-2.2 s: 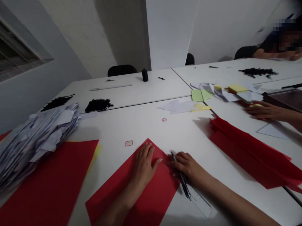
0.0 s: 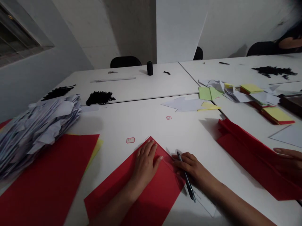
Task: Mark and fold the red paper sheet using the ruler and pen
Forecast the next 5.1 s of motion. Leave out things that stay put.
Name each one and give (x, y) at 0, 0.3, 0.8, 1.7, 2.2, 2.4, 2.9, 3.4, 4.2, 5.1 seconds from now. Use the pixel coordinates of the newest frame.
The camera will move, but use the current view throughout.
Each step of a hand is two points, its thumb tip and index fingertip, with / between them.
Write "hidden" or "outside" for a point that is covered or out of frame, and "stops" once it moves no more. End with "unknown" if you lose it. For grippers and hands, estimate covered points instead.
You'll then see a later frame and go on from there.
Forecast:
black pen: (186, 176) (186, 176) (187, 175) (193, 175) (176, 139) (179, 140) (177, 140) (180, 135) (187, 157) (187, 157)
left hand: (160, 156)/(158, 145) (161, 156)/(158, 144) (161, 156)/(159, 144) (160, 156)/(157, 145) (160, 156)/(157, 145) (160, 156)/(158, 145) (160, 156)/(157, 145) (156, 153)/(153, 143) (164, 117)/(164, 114) (171, 104)/(183, 87)
right hand: (179, 170)/(172, 165) (179, 169)/(172, 164) (180, 167)/(173, 164) (184, 165)/(177, 162) (162, 145)/(166, 144) (166, 144)/(171, 147) (165, 144)/(172, 148) (167, 136)/(168, 136) (194, 116)/(194, 119) (181, 113)/(178, 97)

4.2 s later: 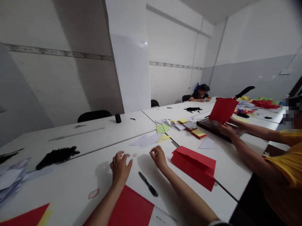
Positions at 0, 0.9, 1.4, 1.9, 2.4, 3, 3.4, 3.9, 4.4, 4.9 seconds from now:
red paper sheet: (127, 217) (127, 217) (127, 217) (127, 217) (127, 217) (127, 217) (127, 217) (127, 217) outside outside
clear plastic ruler: (151, 210) (151, 210) (151, 210) (151, 210) (151, 210) (151, 210) (151, 210) (151, 210) (154, 213) (141, 185)
black pen: (148, 184) (148, 184) (148, 184) (148, 184) (148, 184) (148, 184) (148, 184) (153, 179) (155, 176) (161, 191)
left hand: (131, 156)/(131, 154) (134, 145)/(140, 132) (133, 151)/(142, 140) (133, 155)/(129, 147) (132, 159)/(129, 147) (124, 170)/(124, 174) (114, 196)/(115, 195) (134, 223)/(139, 203) (134, 225)/(138, 208) (136, 204)/(135, 191)
right hand: (150, 149)/(151, 152) (142, 149)/(138, 139) (143, 148)/(140, 145) (133, 162)/(134, 157) (128, 170)/(128, 164) (129, 180)/(123, 183) (152, 188)/(145, 176) (160, 182)/(152, 176) (160, 179)/(151, 175) (161, 194)/(157, 191)

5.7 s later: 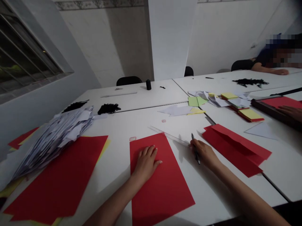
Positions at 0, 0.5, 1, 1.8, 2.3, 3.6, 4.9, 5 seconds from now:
red paper sheet: (156, 168) (145, 168) (129, 168) (130, 165) stops
clear plastic ruler: (182, 139) (182, 142) (181, 161) (175, 158) stops
black pen: (196, 149) (198, 154) (195, 176) (172, 151) (172, 149) stops
left hand: (160, 160)/(160, 150) (151, 163)/(156, 152) (150, 154)/(152, 153) (158, 155)/(162, 151) stops
right hand: (196, 149)/(191, 147) (197, 152)/(195, 152) (197, 174)/(193, 175) (173, 155)/(170, 153) (173, 155)/(170, 152) (176, 156)/(171, 153) stops

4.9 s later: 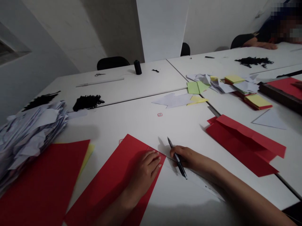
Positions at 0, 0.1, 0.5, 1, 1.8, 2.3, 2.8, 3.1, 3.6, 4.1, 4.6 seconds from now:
right hand: (178, 163)/(172, 160) (178, 163)/(173, 160) (178, 163)/(173, 160) (178, 163)/(172, 160) (177, 163)/(172, 160) (178, 163)/(172, 160) (178, 163)/(172, 160) (177, 164)/(171, 160) (177, 164)/(171, 160) (177, 164)/(170, 160) (176, 156)/(175, 156)

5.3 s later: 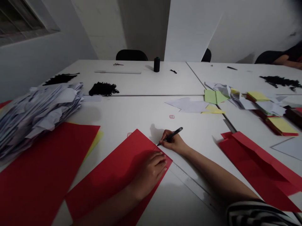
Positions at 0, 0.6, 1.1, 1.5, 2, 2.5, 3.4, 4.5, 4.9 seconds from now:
red paper sheet: (122, 178) (122, 178) (122, 178) (122, 178) (123, 186) (128, 177) (145, 180) (146, 189) (141, 183)
clear plastic ruler: (187, 181) (187, 181) (187, 181) (187, 181) (189, 175) (192, 172) (210, 168) (202, 178) (189, 176)
black pen: (170, 136) (171, 137) (172, 137) (174, 133) (193, 175) (204, 191) (219, 181) (208, 184) (195, 180)
left hand: (165, 168)/(172, 166) (165, 168)/(172, 163) (166, 168)/(173, 167) (166, 171)/(172, 172) (138, 157)/(141, 149) (116, 174)/(119, 162) (126, 156)/(131, 147) (103, 179)/(107, 167) (88, 184)/(95, 171)
right hand: (160, 142)/(164, 141) (161, 143)/(167, 143) (160, 143)/(167, 143) (162, 136)/(166, 137) (184, 174)/(178, 166) (206, 185)/(192, 175) (219, 183)/(220, 180) (204, 185)/(206, 180) (195, 183)/(193, 177)

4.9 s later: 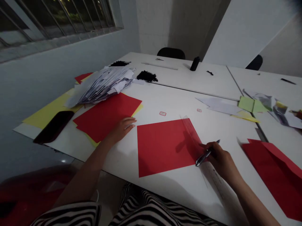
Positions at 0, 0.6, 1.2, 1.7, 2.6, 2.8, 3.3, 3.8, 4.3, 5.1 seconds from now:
clear plastic ruler: (202, 153) (184, 146) (178, 143) (180, 142) (182, 140) stops
black pen: (208, 153) (181, 149) (226, 143) (226, 137) stops
left hand: (135, 124)/(137, 121) (176, 128)/(180, 117) (176, 133)/(179, 124) (181, 136)/(182, 120) stops
right hand: (208, 154)/(207, 150) (188, 151)/(181, 141) (234, 142)/(223, 131) (198, 125)/(198, 119) (203, 121)/(199, 116) stops

